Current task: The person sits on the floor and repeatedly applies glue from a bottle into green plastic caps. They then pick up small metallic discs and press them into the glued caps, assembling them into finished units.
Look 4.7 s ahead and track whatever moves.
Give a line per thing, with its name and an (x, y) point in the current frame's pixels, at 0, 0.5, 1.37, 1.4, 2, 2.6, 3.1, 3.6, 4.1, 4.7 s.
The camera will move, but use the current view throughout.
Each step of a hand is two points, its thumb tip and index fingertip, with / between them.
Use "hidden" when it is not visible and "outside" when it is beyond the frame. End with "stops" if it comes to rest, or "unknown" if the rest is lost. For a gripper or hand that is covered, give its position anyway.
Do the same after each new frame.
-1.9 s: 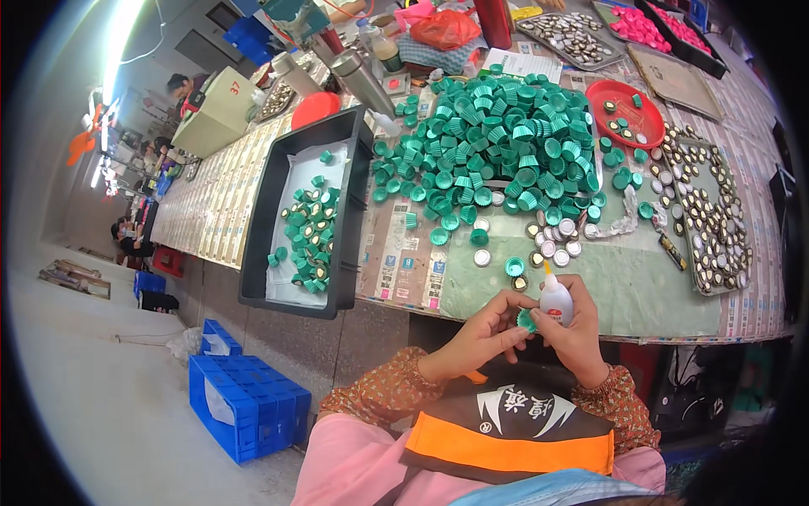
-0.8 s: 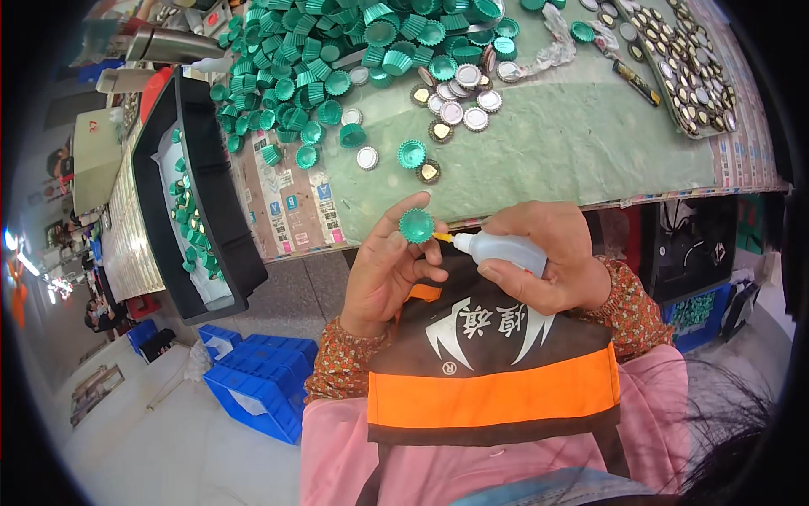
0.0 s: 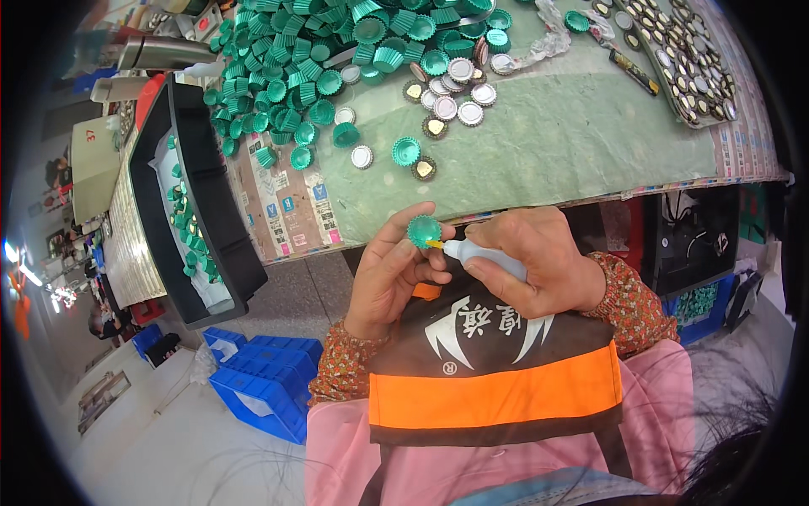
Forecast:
white glue bottle with yellow nozzle: (488, 259) (504, 238) (485, 244) (485, 243) (608, 90) (601, 79) stops
green fluted plastic cap: (423, 231) (413, 235) (409, 238) (408, 238) (375, 203) (391, 200) (400, 214) (399, 206) (408, 205) (418, 210)
brown disc with gold heart and white underside: (470, 113) (470, 113) (470, 113) (470, 113) (470, 113) (470, 113) (490, 138) (518, 132) (512, 134) (507, 143)
left hand: (408, 237)/(427, 205) (394, 234)/(422, 228) (419, 252)/(397, 222) (419, 252)/(397, 222) (391, 223)/(377, 168) (370, 213)/(384, 171) (384, 224)/(393, 179) (382, 216)/(403, 181) (393, 218)/(407, 180) (402, 221)/(420, 184)
right hand: (475, 263)/(478, 244) (489, 246)/(494, 223) (470, 255)/(479, 228) (470, 254)/(479, 228) (609, 92)/(610, 77) (507, 132)/(507, 106) (503, 143)/(499, 132) (550, 135)/(545, 115) (517, 141)/(526, 128) (525, 155)/(516, 131)

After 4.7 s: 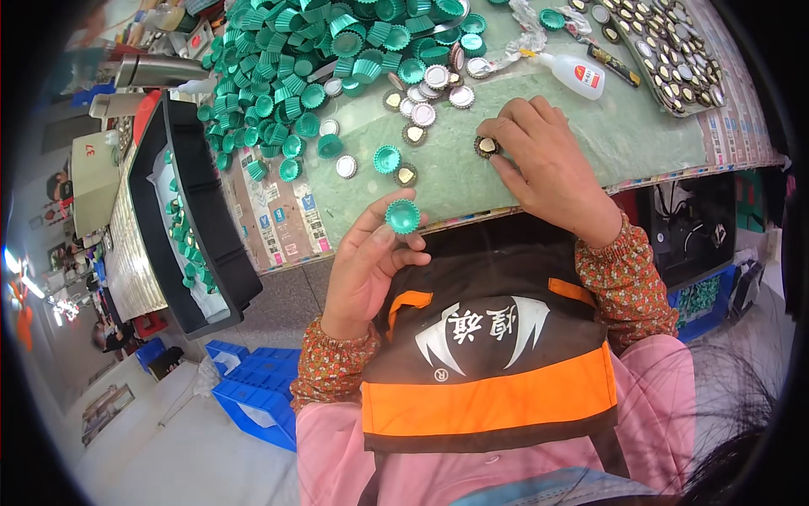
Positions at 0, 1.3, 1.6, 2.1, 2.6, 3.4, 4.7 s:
white glue bottle with yellow nozzle: (576, 75) (576, 75) (576, 75) (576, 75) (576, 75) (576, 75) (558, 114)
green fluted plastic cap: (402, 216) (417, 231) (419, 234) (423, 237) (424, 236) (345, 218) hidden
green fluted plastic cap: (289, 170) (289, 170) (289, 170) (289, 170) (289, 170) (289, 170) (373, 198)
brown disc with gold heart and white underside: (487, 145) (428, 230) (430, 233) (429, 237) (425, 242) (346, 226) hidden
left hand: (385, 227)/(403, 191) (404, 235)/(422, 208) (408, 237)/(424, 211) (413, 242)/(427, 214) (421, 241)/(422, 222) (343, 222)/(342, 203) (370, 197)/(390, 178)
right hand: (505, 156)/(494, 133) (444, 243)/(429, 214) (448, 248)/(427, 215) (440, 258)/(440, 230) (444, 250)/(447, 225) (481, 192)/(485, 174) (557, 123)/(573, 107)

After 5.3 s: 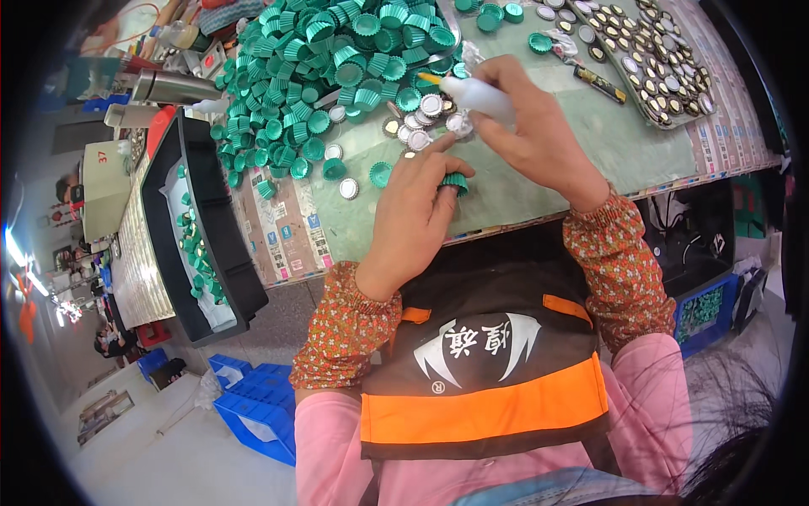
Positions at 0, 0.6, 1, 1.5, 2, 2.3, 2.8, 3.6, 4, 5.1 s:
white glue bottle with yellow nozzle: (480, 99) (504, 132) (459, 195) (458, 213) (472, 270) (468, 270) (468, 269) (474, 256) (480, 249) (580, 117)
green fluted plastic cap: (454, 183) (408, 203) (435, 229) (405, 233) (407, 242) (412, 244) (416, 246) (405, 249) (401, 247) (373, 220)
crumpled white tissue: (463, 123) (520, 89) stops
left hand: (446, 190)/(461, 172) (417, 203)/(421, 166) (431, 240)/(428, 193) (391, 240)/(413, 209) (389, 245)/(414, 214) (394, 246)/(420, 217) (396, 247)/(425, 229) (400, 255)/(402, 234) (406, 264)/(394, 230) (357, 233)/(367, 192)
right hand: (484, 111)/(487, 80) (489, 156)/(493, 119) (441, 219)/(450, 181) (454, 234)/(456, 197) (460, 278)/(465, 254) (455, 276)/(465, 254) (455, 276)/(463, 252) (456, 268)/(471, 240) (464, 260)/(474, 231) (582, 115)/(588, 102)

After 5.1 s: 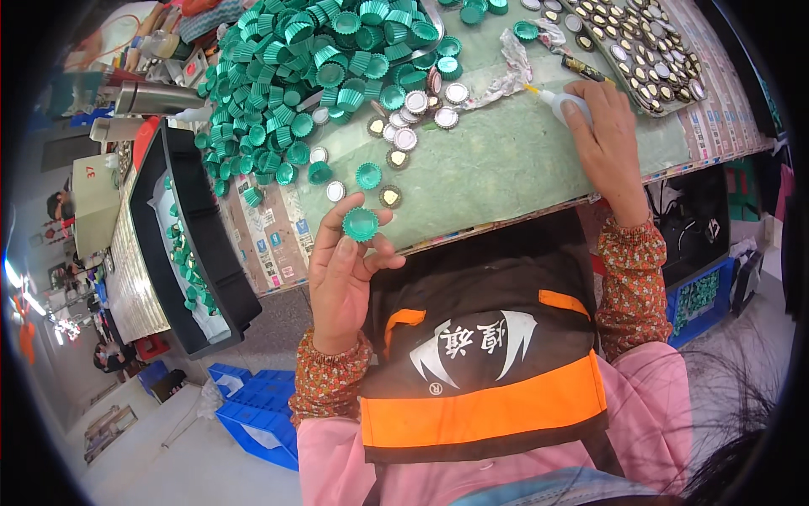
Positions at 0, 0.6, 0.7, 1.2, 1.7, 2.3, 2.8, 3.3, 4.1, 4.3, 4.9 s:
green fluted plastic cap: (360, 224) (374, 231) (374, 234) (398, 242) (396, 244) (402, 241) (406, 251) (412, 254) (414, 249) (417, 252) (414, 256)
brown disc with gold heart and white underside: (446, 116) (442, 114) (439, 113) (480, 165) (478, 174) (452, 205) (416, 251) (417, 253) stops
left hand: (345, 237)/(354, 195) (359, 244)/(364, 198) (359, 247)/(365, 204) (382, 252)/(391, 214) (373, 247)/(396, 217) (381, 246)/(403, 214) (384, 244)/(419, 229) (391, 248)/(423, 235) (412, 253)/(412, 235) (418, 258)/(415, 239) (413, 256)/(410, 242)
right hand: (571, 105)/(576, 92) (458, 118)/(455, 109) (457, 120)/(457, 114) (511, 163)/(501, 150) (496, 182)/(492, 159) (469, 220)/(460, 193) (438, 266)/(425, 243) (441, 265)/(421, 241) (437, 263)/(435, 237) (436, 260)/(443, 250) (439, 238)/(437, 249)

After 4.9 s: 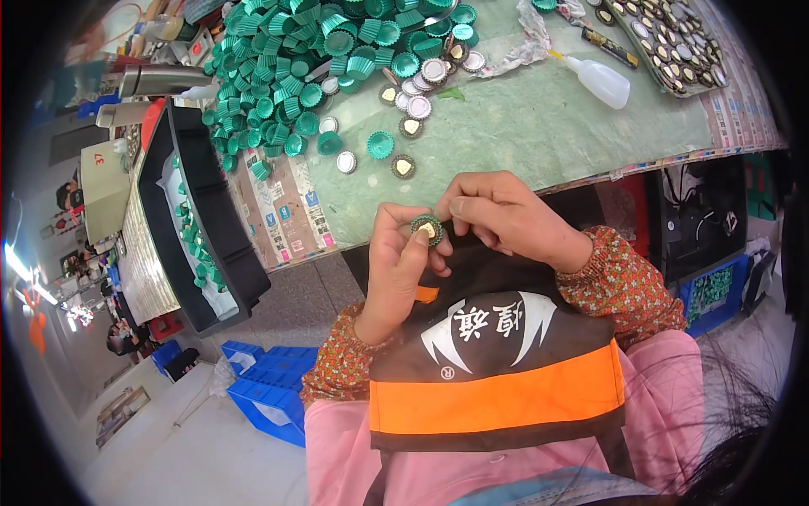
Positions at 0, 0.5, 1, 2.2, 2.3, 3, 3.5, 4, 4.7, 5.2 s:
white glue bottle with yellow nozzle: (602, 82) (602, 82) (588, 78) (463, 174) (462, 177) (466, 180) (495, 242) (484, 250) (485, 243) (492, 229)
green fluted plastic cap: (427, 230) (344, 219) hidden hidden hidden hidden hidden hidden hidden hidden
green fluted plastic cap: (260, 170) (260, 170) (260, 170) (443, 212) (442, 213) (429, 219) (414, 211) (419, 217) (423, 218) (405, 223)
brown disc with gold heart and white underside: (427, 231) (343, 223) hidden hidden hidden hidden hidden hidden hidden hidden
left hand: (426, 229)/(423, 215) (341, 217)/(343, 203) (211, 227)/(207, 206) (441, 231)/(432, 190) (439, 232)/(431, 193) (407, 226)/(421, 192) (400, 225)/(417, 186) (410, 233)/(418, 190) (407, 226)/(431, 203) (393, 229)/(403, 214)
right hand: (454, 210)/(452, 222) (457, 195)/(459, 185) (594, 89)/(594, 50) (442, 202)/(448, 167) (439, 203)/(447, 169) (459, 200)/(457, 155) (481, 255)/(477, 219) (471, 258)/(464, 223) (473, 252)/(476, 224) (477, 242)/(485, 210)

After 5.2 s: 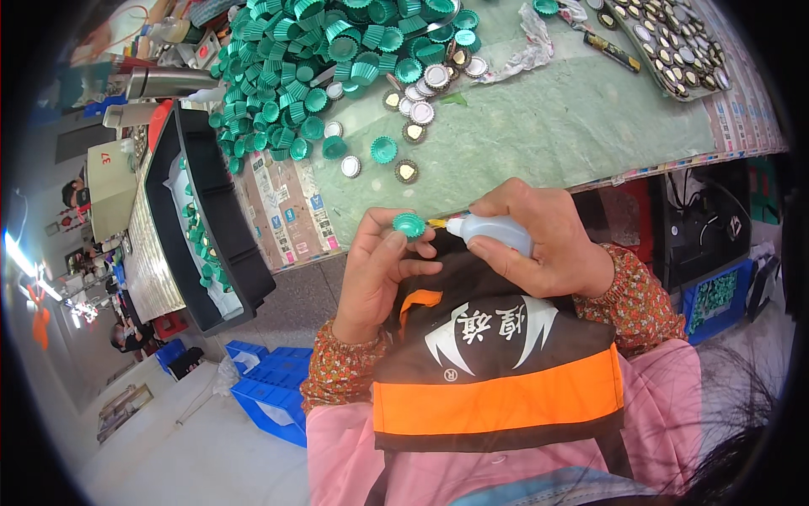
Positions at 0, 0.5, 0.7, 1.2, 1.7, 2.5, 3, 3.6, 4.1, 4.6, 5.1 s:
white glue bottle with yellow nozzle: (493, 234) (477, 240) (477, 242) (503, 208) (598, 81) (594, 71) stops
green fluted plastic cap: (408, 226) (406, 231) (402, 229) (401, 229) (389, 207) (390, 202) (390, 213) (403, 211) (412, 213) (421, 221) (423, 223)
brown disc with gold heart and white underside: (421, 113) (421, 113) (421, 113) (421, 113) (421, 113) (418, 114) (479, 148) (486, 144) (434, 214) (428, 223) (431, 224)
left hand: (396, 233)/(406, 218) (414, 247)/(399, 218) (415, 246)/(390, 215) (412, 243)/(385, 219) (384, 226)/(383, 186) (382, 217)/(386, 177) (378, 228)/(386, 191) (386, 222)/(401, 187) (392, 223)/(414, 190) (412, 229)/(425, 196) (416, 233)/(427, 197)
right hand: (478, 246)/(486, 215) (462, 253)/(470, 221) (461, 255)/(470, 222) (489, 227)/(490, 187) (590, 90)/(598, 67) (456, 128)/(436, 114) (503, 145)/(489, 140) (499, 157)/(499, 134) (456, 230)/(444, 195) (444, 249)/(441, 211) (447, 245)/(441, 206)

